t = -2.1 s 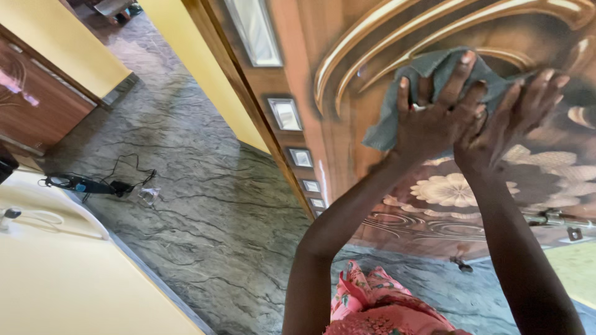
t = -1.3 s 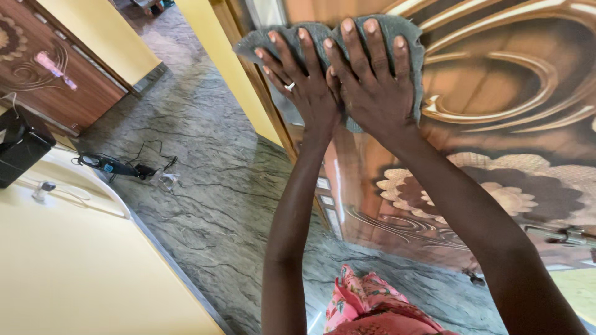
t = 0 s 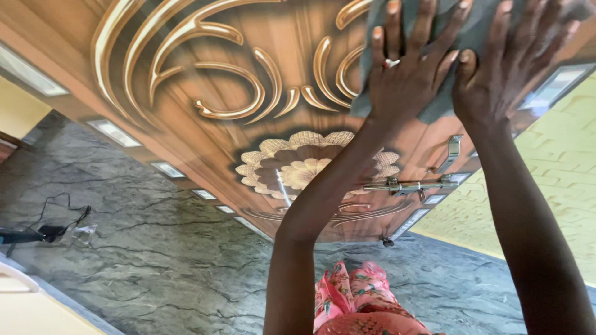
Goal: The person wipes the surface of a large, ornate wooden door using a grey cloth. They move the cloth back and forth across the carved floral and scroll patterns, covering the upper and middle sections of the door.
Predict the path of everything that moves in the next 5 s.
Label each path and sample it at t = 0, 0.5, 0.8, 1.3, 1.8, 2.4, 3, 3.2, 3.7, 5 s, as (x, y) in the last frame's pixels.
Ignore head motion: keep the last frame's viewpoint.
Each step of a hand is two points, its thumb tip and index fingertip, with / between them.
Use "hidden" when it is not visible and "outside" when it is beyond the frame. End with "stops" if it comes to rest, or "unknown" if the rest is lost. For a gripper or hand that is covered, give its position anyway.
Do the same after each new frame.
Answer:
grey cloth: (454, 51) (372, 57) (281, 78) (216, 110) (277, 75) (470, 19) (483, 48) (437, 50) (274, 57) (311, 62)
left hand: (456, 47)/(459, 11) (366, 53)/(366, 20) (276, 74)/(257, 41) (212, 106)/(183, 80) (277, 74)/(252, 39) (467, 12)/outside (473, 50)/(493, 10) (424, 53)/(429, 15) (269, 61)/(239, 22) (308, 71)/(275, 36)
right hand: (467, 56)/(500, 10) (381, 65)/(388, 27) (292, 86)/(285, 56) (231, 114)/(207, 93) (299, 83)/(284, 59) (474, 28)/outside (488, 55)/(527, 10) (435, 56)/(464, 13) (289, 72)/(286, 34) (333, 67)/(320, 39)

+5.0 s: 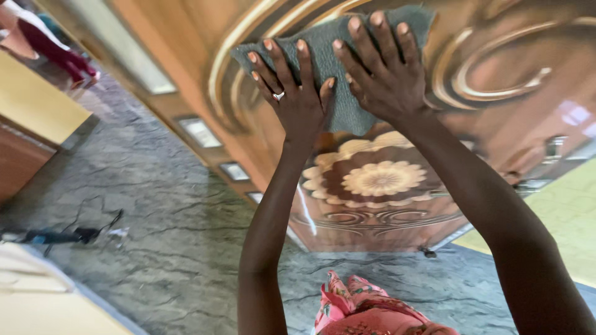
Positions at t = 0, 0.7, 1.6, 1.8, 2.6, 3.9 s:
grey cloth: (335, 67) (536, 10) (534, 101) (479, 106) (296, 156) (269, 54)
left hand: (332, 76)/(300, 44) (521, 21)/outside (510, 109)/(533, 81) (462, 118)/(467, 95) (294, 161)/(270, 144) (258, 56)/(193, 17)
right hand: (357, 70)/(344, 44) (562, 2)/outside (549, 97)/(574, 68) (487, 107)/(505, 78) (301, 158)/(288, 140) (285, 63)/(280, 15)

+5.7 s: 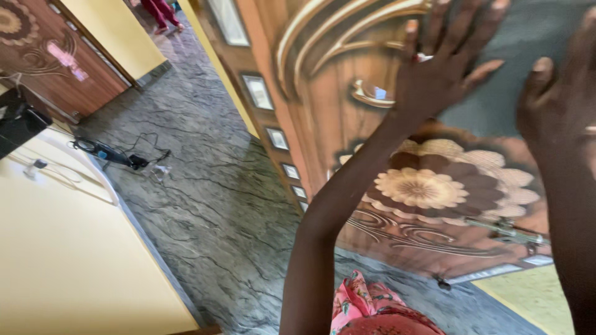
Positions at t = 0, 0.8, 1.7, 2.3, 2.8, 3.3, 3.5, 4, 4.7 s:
grey cloth: (514, 51) (334, 84) (475, 75) outside outside (504, 126) (434, 102) (350, 80) (440, 55)
left hand: (501, 64)/(493, 17) (326, 81)/(289, 44) (465, 76)/(432, 28) outside outside (486, 136)/(482, 91) (421, 111)/(403, 67) (349, 84)/(313, 38) (431, 50)/(390, 2)

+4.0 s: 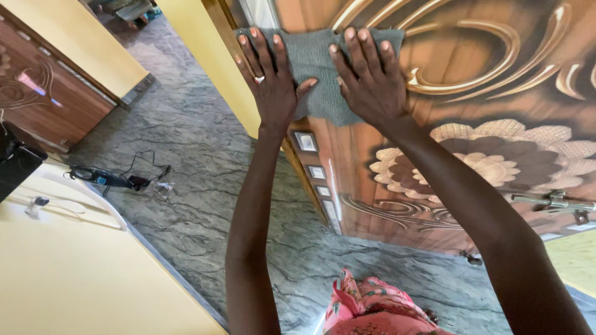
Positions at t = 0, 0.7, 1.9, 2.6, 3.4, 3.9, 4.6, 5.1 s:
grey cloth: (319, 73) (399, 37) outside (398, 25) (297, 40) (396, 61) outside outside
left hand: (319, 76)/(274, 36) (390, 32)/outside outside (393, 26)/outside (291, 27)/outside (387, 57)/(353, 24) outside outside
right hand: (345, 76)/(339, 48) (429, 46)/(433, 0) outside (404, 39)/outside (316, 50)/(315, 10) (414, 61)/(443, 17) outside outside

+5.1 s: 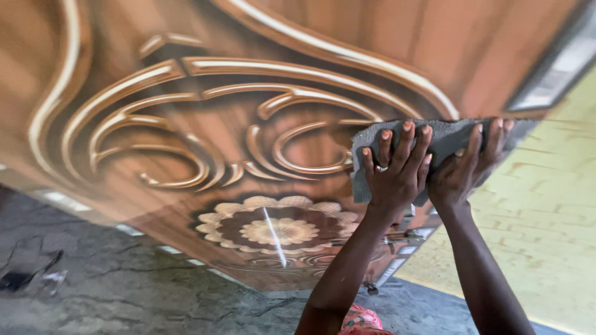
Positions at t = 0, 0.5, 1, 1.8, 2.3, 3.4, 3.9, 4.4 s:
grey cloth: (436, 154) (344, 164) (265, 177) (253, 180) (210, 132) (276, 142) (349, 136) (305, 133)
left hand: (428, 153)/(426, 128) (329, 162)/(324, 143) (244, 172)/(227, 150) (234, 171)/(211, 155) (190, 125)/(159, 100) (258, 137)/(233, 114) (337, 135)/(325, 111) (292, 131)/(284, 108)
right hand: (460, 148)/(478, 126) (361, 164)/(376, 141) (285, 177)/(290, 159) (268, 173)/(266, 158) (231, 131)/(229, 108) (302, 136)/(295, 115) (372, 132)/(372, 115) (323, 140)/(331, 115)

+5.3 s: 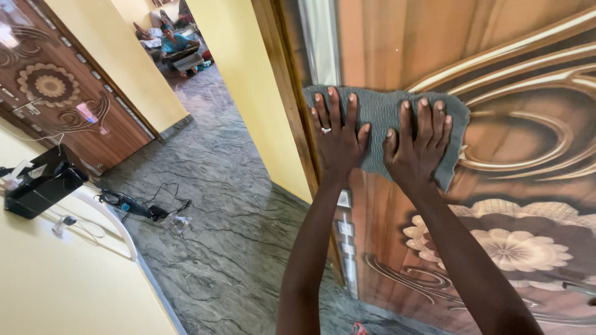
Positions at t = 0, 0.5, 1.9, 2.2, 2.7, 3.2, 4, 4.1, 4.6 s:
grey cloth: (384, 132) (391, 141) (385, 149) (384, 136) (366, 109) (384, 116) (412, 136) (432, 137) (576, 146)
left hand: (369, 122)/(353, 95) (373, 130)/(353, 105) (369, 136)/(354, 112) (367, 125)/(352, 97) (349, 98)/(327, 71) (370, 106)/(343, 79) (396, 128)/(361, 103) (415, 129)/(379, 105) (562, 156)/(523, 110)
right hand: (393, 128)/(407, 105) (403, 138)/(417, 117) (396, 143)/(411, 122) (393, 128)/(413, 106) (382, 100)/(396, 71) (403, 107)/(424, 80) (431, 128)/(448, 99) (451, 128)/(471, 99) outside

